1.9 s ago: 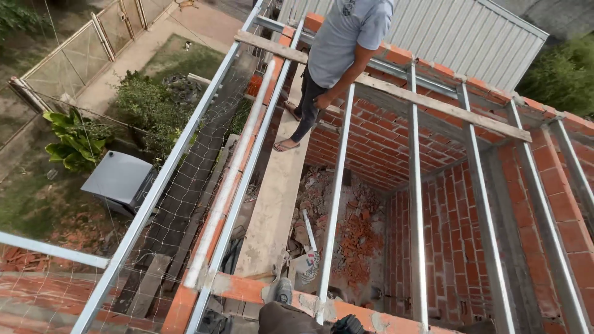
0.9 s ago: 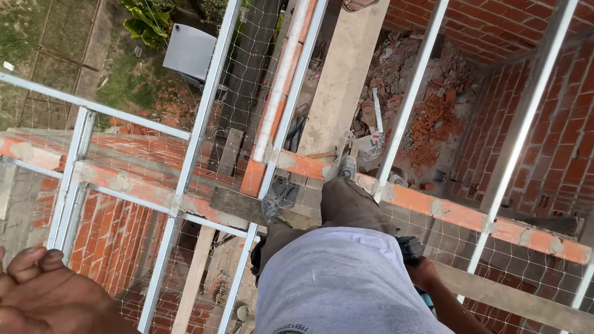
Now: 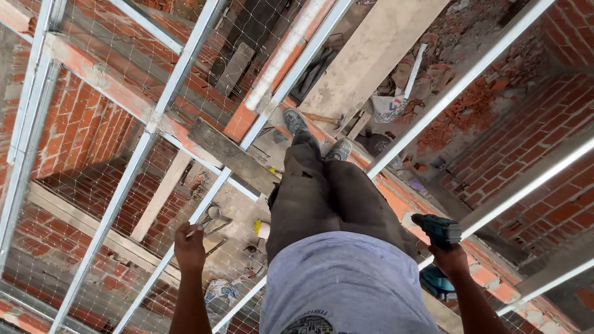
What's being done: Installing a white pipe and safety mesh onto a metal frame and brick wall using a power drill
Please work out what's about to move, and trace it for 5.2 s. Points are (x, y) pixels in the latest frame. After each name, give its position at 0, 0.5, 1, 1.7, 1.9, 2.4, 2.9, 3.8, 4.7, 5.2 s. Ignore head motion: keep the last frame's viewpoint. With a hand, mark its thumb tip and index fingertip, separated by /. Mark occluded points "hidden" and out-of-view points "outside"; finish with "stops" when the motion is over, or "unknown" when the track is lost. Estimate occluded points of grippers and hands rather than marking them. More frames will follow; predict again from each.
teal and black cordless drill: (440, 237) (443, 153) (399, 39) hidden hidden hidden (415, 54) (375, 37) (356, 36) (361, 79)
long white roll of mesh netting: (286, 51) (286, 51) (286, 51) (286, 51) (286, 51) (308, 35) (308, 32) (315, 3) stops
left hand: (199, 228)/(190, 224) (185, 173)/(178, 172) (247, 177)/(241, 178) (283, 106)/(274, 106) (279, 95)/(265, 89) (260, 107)/(251, 97) (259, 100)/(245, 96) (357, 129)/(362, 130) (314, 127)/(316, 127) (269, 113)/(270, 110)
right hand: (429, 248)/(440, 248) (435, 167)/(448, 164) (400, 52)/(412, 46) unknown

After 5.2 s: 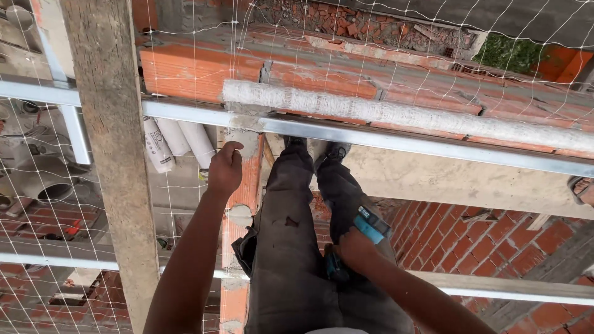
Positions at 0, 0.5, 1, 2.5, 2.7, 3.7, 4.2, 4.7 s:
teal and black cordless drill: (357, 239) (329, 243) (318, 240) stops
long white roll of mesh netting: (408, 117) (407, 113) (390, 142) (362, 154) (362, 153) (359, 150) (401, 157) (400, 150)
left hand: (237, 154)/(241, 148) (256, 110)/(246, 76) (240, 128)/(240, 121) (228, 132)/(219, 135) (228, 134)/(220, 135) (228, 129)/(221, 133) unknown
right hand: (349, 252)/(342, 250) (317, 272)/(317, 272) (377, 152)/(391, 118) (369, 162)/(375, 144) stops

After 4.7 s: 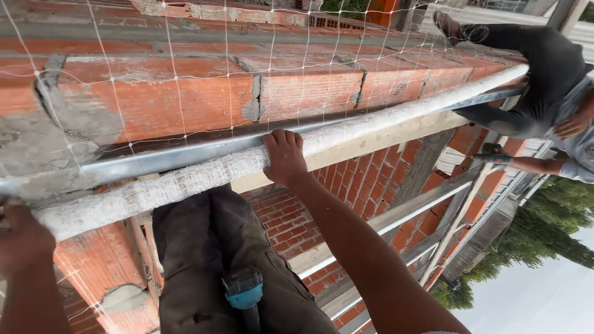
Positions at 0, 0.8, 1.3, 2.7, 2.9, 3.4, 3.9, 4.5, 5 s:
teal and black cordless drill: (245, 299) (245, 299) (245, 299) (245, 299) (245, 299) (245, 299) (259, 283) (274, 278) (181, 332)
long white roll of mesh netting: (302, 146) (256, 155) (259, 154) (227, 99) (224, 105) (247, 103) stops
left hand: (12, 196)/outside outside outside outside outside (47, 246)/(43, 243) (108, 271)/(106, 267) (103, 313)/(112, 301) (84, 292)/(89, 288)
right hand: (272, 168)/(267, 143) (268, 166)/(266, 139) (267, 169)/(261, 139) (250, 128)/(241, 89) (249, 132)/(239, 85) (229, 191)/(214, 178) (253, 327)/(258, 323) (296, 278)/(254, 271) outside/(161, 327)

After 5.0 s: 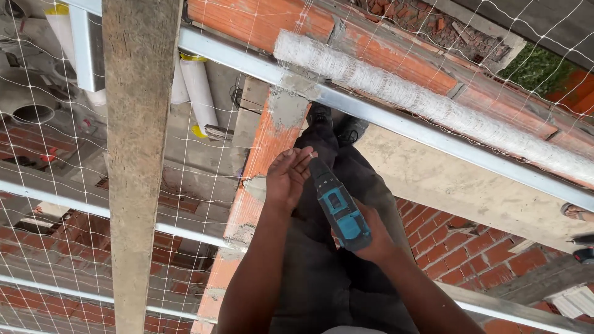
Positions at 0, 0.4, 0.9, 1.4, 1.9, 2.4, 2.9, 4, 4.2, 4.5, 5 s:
teal and black cordless drill: (340, 209) (302, 196) (285, 180) (274, 132) (268, 130) (264, 132) (263, 134) (263, 129) stops
left hand: (294, 152)/(298, 151) (277, 135)/(284, 134) (271, 125)/(278, 125) (273, 94)/(282, 93) (277, 94)/(285, 93) (278, 96)/(287, 93) (278, 95)/(286, 93) (272, 133)/(249, 120) stops
right hand: (337, 220)/(332, 196) (299, 212)/(306, 173) (287, 193)/(294, 157) (284, 147)/(289, 121) (277, 142)/(287, 125) (280, 149)/(284, 126) (281, 152)/(283, 127) (273, 146)/(283, 131) stops

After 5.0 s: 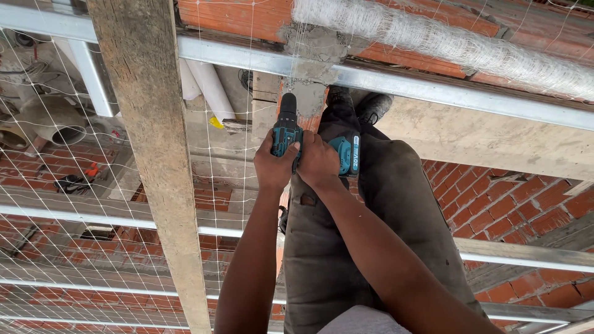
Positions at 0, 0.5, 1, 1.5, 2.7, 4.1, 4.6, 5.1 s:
teal and black cordless drill: (288, 133) (288, 132) (288, 129) (303, 140) (436, 197) hidden (394, 152) (385, 255)
left hand: (297, 141)/(271, 129) (298, 141)/(271, 129) (299, 135)/(271, 123) (283, 92)/(278, 80) (293, 215)/(281, 206) (169, 185)/(172, 188) (169, 184)/(170, 189) (166, 179)/(168, 183)
right hand: (301, 147)/(307, 134) (297, 145)/(307, 135) (297, 139)/(306, 131) (322, 149)/(316, 126) (435, 211)/(439, 194) unknown

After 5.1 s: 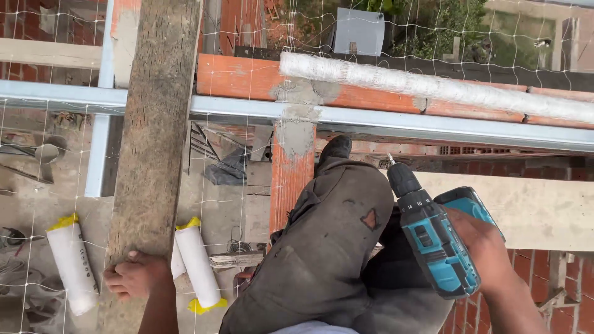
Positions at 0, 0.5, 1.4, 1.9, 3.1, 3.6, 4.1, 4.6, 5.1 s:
teal and black cordless drill: (434, 239) (397, 259) (303, 163) (298, 155) (289, 144) (285, 147) (286, 147) (285, 150) (286, 152)
left hand: (130, 253)/(130, 264) (227, 180)/(231, 182) (282, 119)/(288, 124) (284, 121)/(293, 124) (283, 124)/(294, 123) (281, 122)/(294, 123) (284, 125)/(297, 127) stops
right hand: (434, 243)/(434, 208) (394, 264)/(400, 223) (333, 161)/(313, 143) (326, 154)/(311, 139) (312, 143)/(305, 132) (311, 147)/(306, 136) (309, 148)/(306, 139) stops

